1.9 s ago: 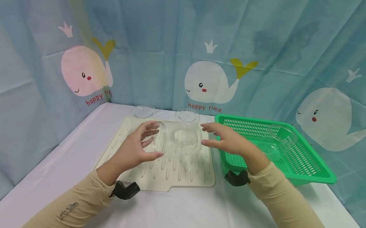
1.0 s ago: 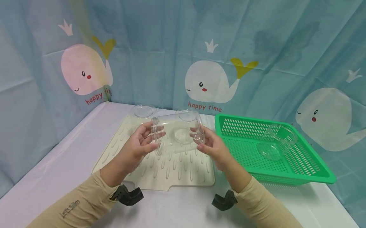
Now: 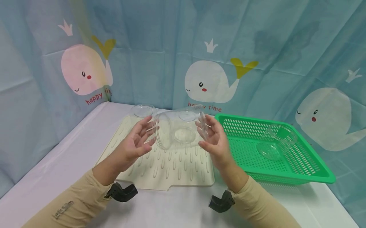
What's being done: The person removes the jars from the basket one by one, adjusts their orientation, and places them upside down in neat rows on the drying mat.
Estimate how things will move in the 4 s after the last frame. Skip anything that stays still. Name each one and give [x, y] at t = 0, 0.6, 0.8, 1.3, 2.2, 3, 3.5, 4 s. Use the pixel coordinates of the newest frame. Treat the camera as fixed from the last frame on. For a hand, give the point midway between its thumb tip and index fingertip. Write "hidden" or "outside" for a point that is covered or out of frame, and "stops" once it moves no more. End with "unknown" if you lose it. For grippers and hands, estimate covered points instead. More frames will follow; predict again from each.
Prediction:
clear plastic jar: [181, 128] [183, 130] [182, 131] [178, 134] [147, 137] [138, 146] stops
left hand: [149, 130] [128, 136] [122, 142] [118, 156] [117, 159] stops
right hand: [198, 127] [197, 128] [196, 129] [192, 131] [152, 132] [136, 136] [133, 136] [155, 129]

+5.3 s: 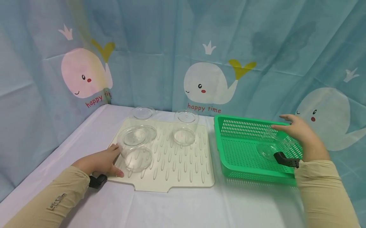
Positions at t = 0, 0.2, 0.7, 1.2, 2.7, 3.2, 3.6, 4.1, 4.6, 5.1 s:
clear plastic jar: [276, 142] [276, 142] [266, 141] [249, 143] [237, 142] [237, 142] [234, 133] [223, 128] [192, 139] [181, 152]
right hand: [274, 119] [280, 124] [272, 131] [252, 134] [239, 136] [236, 133] [234, 122] [221, 124] [191, 139] [175, 152]

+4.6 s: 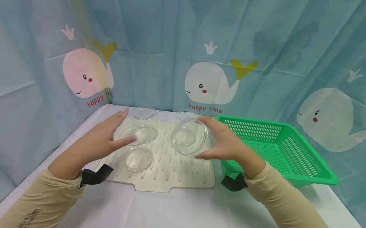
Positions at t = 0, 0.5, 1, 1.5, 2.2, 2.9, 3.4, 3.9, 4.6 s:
clear plastic jar: [192, 139] [181, 153] [181, 157] [179, 160] [183, 143] [186, 142] [192, 139] [193, 139] [191, 142]
left hand: [127, 125] [166, 150] [172, 157] [165, 159] [162, 145] [166, 143] [141, 128] [111, 125] [113, 157]
right hand: [191, 139] [175, 153] [172, 158] [188, 145] [200, 145] [203, 138] [202, 136] [201, 137] [196, 140]

